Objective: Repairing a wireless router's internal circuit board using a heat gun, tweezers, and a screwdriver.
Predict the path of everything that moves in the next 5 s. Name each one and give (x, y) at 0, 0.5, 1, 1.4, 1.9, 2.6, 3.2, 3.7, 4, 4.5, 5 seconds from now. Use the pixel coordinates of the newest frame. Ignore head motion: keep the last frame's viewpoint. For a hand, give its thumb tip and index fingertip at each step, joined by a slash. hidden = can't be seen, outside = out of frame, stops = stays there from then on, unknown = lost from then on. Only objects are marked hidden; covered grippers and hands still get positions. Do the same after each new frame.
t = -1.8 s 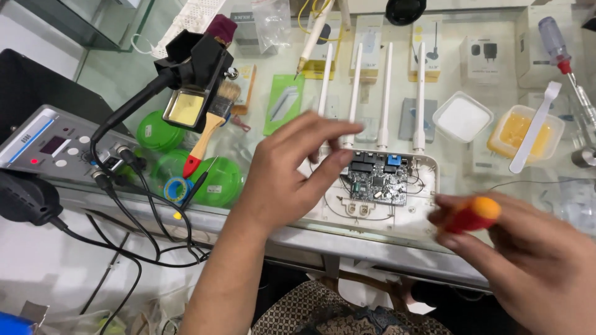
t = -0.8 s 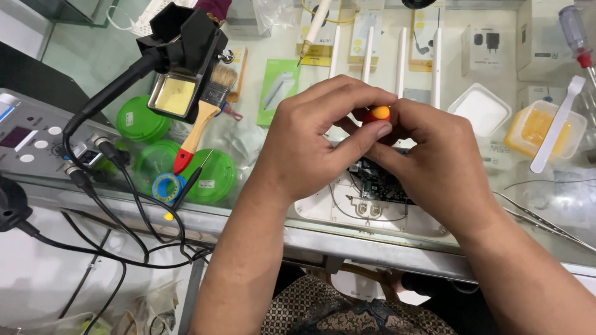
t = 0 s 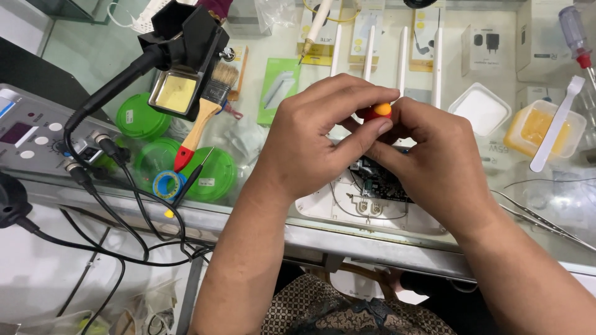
red and yellow screwdriver: (378, 114) (385, 119) (375, 126) hidden hidden hidden hidden hidden hidden (375, 121) (380, 122)
left hand: (387, 120)/(396, 94) (382, 123)/(405, 98) (392, 129)/(396, 119) (406, 143)/(393, 120) (359, 127)/(356, 116) (357, 129)/(372, 92) (409, 125)/(342, 120) (412, 144)/(380, 88) (412, 144)/(345, 131) (410, 137)/(349, 107) (337, 136)/(299, 128)
right hand: (367, 139)/(374, 137) (367, 141)/(378, 138) (374, 153)/(377, 149) (375, 170)/(374, 150) (371, 162)/(353, 155) (363, 147)/(361, 156) (363, 155)/(377, 144) (382, 147)/(376, 154) (365, 160)/(375, 153) (370, 147)/(369, 133) (369, 143)/(369, 130)

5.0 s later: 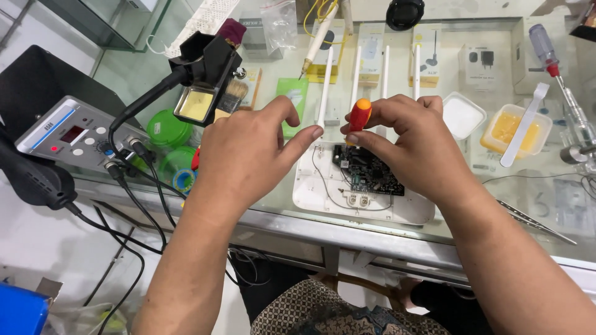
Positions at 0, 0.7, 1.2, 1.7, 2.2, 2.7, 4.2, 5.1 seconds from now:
red and yellow screwdriver: (358, 121) (353, 125) (353, 124) (351, 125) (351, 124) (357, 131) (365, 244) (370, 226)
left hand: (320, 131)/(291, 127) (312, 152)/(288, 151) (317, 133)/(307, 130) (347, 128)/(334, 114) (344, 131)/(358, 110) (358, 135)/(352, 121) (372, 251)/(373, 235) (367, 231)/(385, 225)
right hand: (349, 138)/(350, 128) (344, 144)/(345, 134) (348, 144)/(341, 132) (346, 145)/(345, 128) (349, 146)/(343, 141) (364, 152)/(359, 160) (438, 236)/(445, 214) (425, 216)/(424, 219)

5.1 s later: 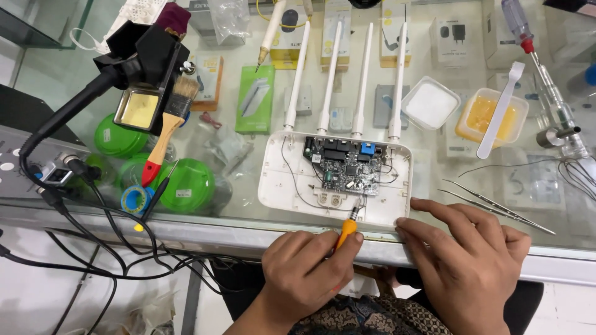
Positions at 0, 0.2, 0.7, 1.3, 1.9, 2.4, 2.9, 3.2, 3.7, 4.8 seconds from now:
red and yellow screwdriver: (345, 240) (346, 240) (345, 235) (322, 210) (276, 206) (279, 196) (277, 200) (264, 200) (274, 186) (280, 179)
left hand: (342, 245)/(361, 239) (349, 245)/(360, 241) (350, 239)/(357, 231) (329, 214)/(331, 207) (281, 200)/(282, 205) (280, 191)/(283, 195) (275, 197)/(280, 197) (268, 196)/(270, 197) (284, 183)/(282, 185) (289, 178)/(287, 174)

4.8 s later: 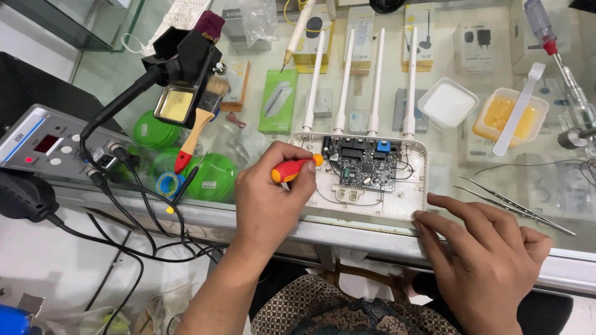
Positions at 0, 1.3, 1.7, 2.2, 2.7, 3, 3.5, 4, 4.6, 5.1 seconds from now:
red and yellow screwdriver: (300, 167) (301, 145) (331, 108) (344, 110) (335, 116) (315, 109) (247, 166) (252, 169) stops
black router circuit board: (364, 164) (364, 164) (364, 164) (364, 164) (362, 177) (360, 176) (360, 176) (360, 176) (360, 176) (352, 175)
left hand: (308, 166)/(307, 162) (314, 142)/(311, 144) (349, 116)/(332, 128) (355, 99)/(339, 121) (349, 97)/(328, 118) (328, 86)/(316, 108) (233, 159)/(245, 162) (246, 160)/(256, 164) (251, 163)/(259, 165) (250, 164)/(259, 167)
right hand: (420, 213)/(421, 217) (422, 212)/(424, 219) (426, 212)/(424, 218) (412, 214)/(430, 219) (409, 214)/(431, 216) (412, 211)/(430, 214) (363, 239)/(372, 212) (362, 235)/(362, 211) (365, 215)/(374, 215) (361, 210)/(374, 211)

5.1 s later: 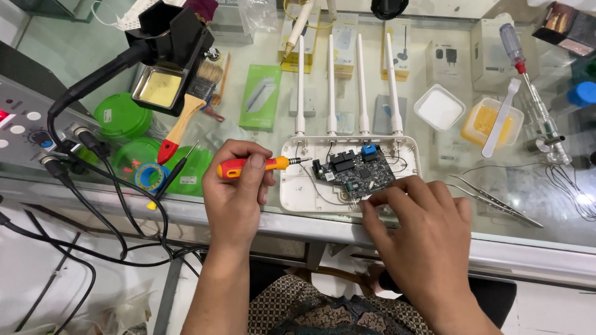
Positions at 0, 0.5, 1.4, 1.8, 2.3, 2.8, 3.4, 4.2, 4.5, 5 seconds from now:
red and yellow screwdriver: (263, 165) (263, 168) (329, 181) (321, 193) (326, 184) (391, 169) (379, 165) (419, 208) (383, 213) (256, 192)
black router circuit board: (359, 172) (375, 156) (389, 152) (389, 152) (375, 161) (421, 131) (398, 129) (412, 166) (401, 166) (353, 177)
white router casing with four antennas: (350, 175) (367, 165) (365, 160) (347, 165) (344, 180) stops
left hand: (259, 156)/(266, 160) (261, 158)/(267, 162) (342, 196)/(346, 184) (342, 204)/(336, 192) (337, 190)/(339, 182) (399, 175)/(409, 176) (379, 181)/(396, 178) (405, 224)/(422, 227) (371, 233)/(388, 231) (274, 201)/(273, 191)
right hand: (365, 207)/(376, 208) (387, 176)/(403, 187) (381, 186)/(382, 178) (370, 210)/(352, 189) (369, 215)/(349, 192) (432, 229)/(416, 211) (420, 214)/(411, 206) (438, 226)/(431, 220) (419, 217)/(434, 226) (401, 216)/(409, 215)

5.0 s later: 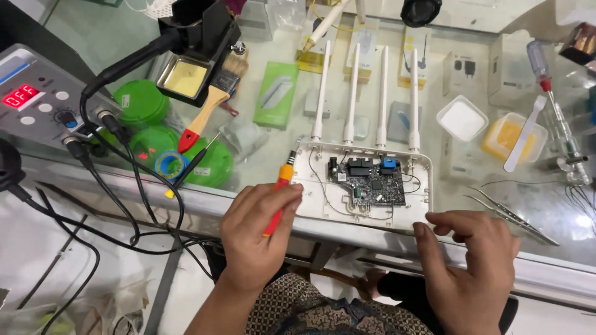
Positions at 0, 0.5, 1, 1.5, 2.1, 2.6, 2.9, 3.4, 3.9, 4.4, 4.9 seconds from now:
red and yellow screwdriver: (281, 189) (309, 173) (317, 180) (317, 181) (316, 184) (315, 184) (314, 180) (353, 147) (398, 138) (438, 229) (441, 272)
black router circuit board: (372, 182) (372, 182) (372, 181) (369, 180) (368, 180) (370, 179) (369, 178) (389, 179) (429, 167) (425, 204) (412, 210)
left hand: (298, 199)/(299, 190) (311, 191)/(324, 169) (323, 192)/(330, 171) (322, 194)/(330, 173) (318, 194)/(330, 178) (320, 194)/(328, 177) (322, 188)/(329, 171) (378, 169)/(370, 147) (415, 157)/(419, 135) (444, 251)/(453, 247) (448, 282)/(447, 280)
right hand: (421, 225)/(429, 224) (413, 221)/(415, 215) (410, 224)/(406, 200) (396, 229)/(398, 205) (392, 230)/(396, 202) (400, 229)/(404, 200) (398, 225)/(401, 201) (397, 229)/(397, 206) (447, 230)/(446, 209) (468, 233)/(464, 209) (547, 281)/(580, 267)

